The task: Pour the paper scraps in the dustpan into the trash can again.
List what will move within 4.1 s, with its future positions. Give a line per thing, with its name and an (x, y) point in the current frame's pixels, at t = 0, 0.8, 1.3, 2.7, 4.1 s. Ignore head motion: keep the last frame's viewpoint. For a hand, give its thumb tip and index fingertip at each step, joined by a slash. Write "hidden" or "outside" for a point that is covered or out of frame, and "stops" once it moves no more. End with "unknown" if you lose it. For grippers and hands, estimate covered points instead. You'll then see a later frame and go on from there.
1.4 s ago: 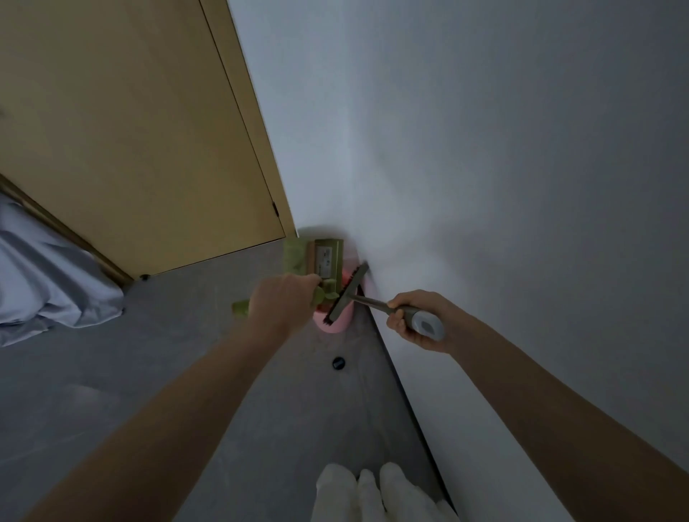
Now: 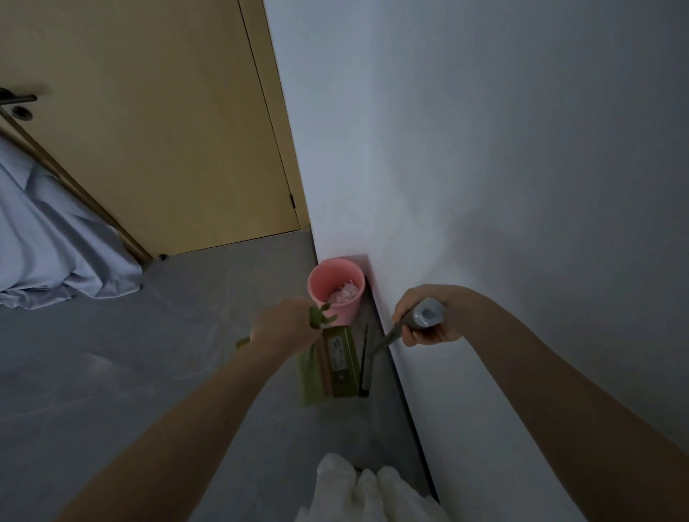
green long-handled dustpan: (329, 363) (337, 360) (304, 311) (315, 319) (330, 261)
broom with grey handle: (389, 338) (365, 321) (328, 271) (338, 279) (346, 245)
left hand: (314, 323)/(310, 327) (343, 323)/(338, 327) (315, 285)/(307, 289) (337, 292)/(331, 294) (355, 253)/(364, 250)
right hand: (398, 325)/(403, 319) (364, 317)/(365, 314) (326, 270)/(327, 274) (332, 277)/(333, 279) (352, 244)/(347, 240)

